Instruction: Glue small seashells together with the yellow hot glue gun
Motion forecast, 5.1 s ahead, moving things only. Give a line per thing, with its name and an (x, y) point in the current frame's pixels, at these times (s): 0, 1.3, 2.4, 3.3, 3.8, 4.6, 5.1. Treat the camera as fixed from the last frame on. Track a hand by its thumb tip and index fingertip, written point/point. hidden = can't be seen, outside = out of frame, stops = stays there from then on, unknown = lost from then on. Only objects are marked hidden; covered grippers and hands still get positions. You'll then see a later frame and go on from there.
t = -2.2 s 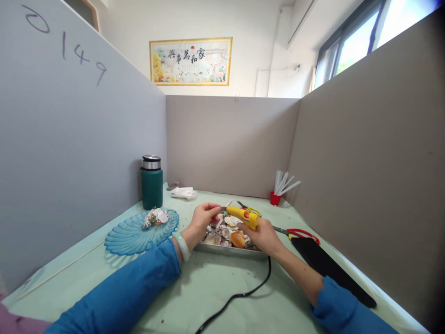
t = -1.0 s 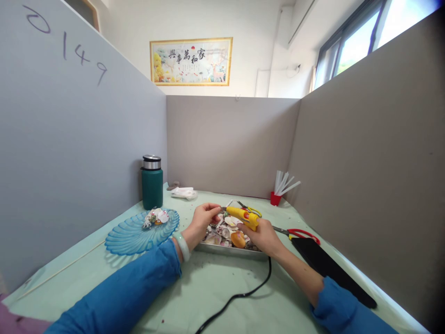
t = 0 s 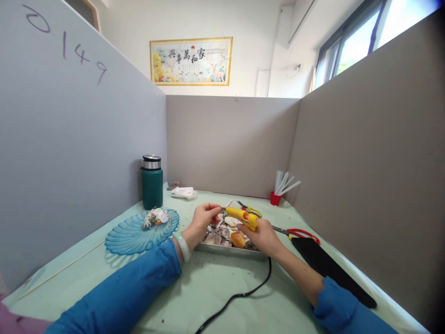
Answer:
right hand: (240, 224)/(238, 220) (241, 223)/(242, 220) (247, 224)/(246, 211) (241, 218)/(242, 211) (226, 234)/(229, 230) (228, 221)/(227, 218) (228, 219)/(231, 220)

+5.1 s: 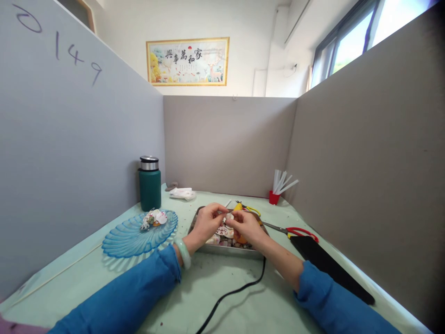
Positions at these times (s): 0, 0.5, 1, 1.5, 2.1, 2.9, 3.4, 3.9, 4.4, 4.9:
right hand: (227, 220)/(230, 221) (228, 219)/(229, 218) (229, 220)/(228, 216) (232, 214)/(227, 216) (232, 217)/(226, 218) (230, 219)/(225, 217) (230, 221)/(222, 211) (230, 222)/(221, 214) stops

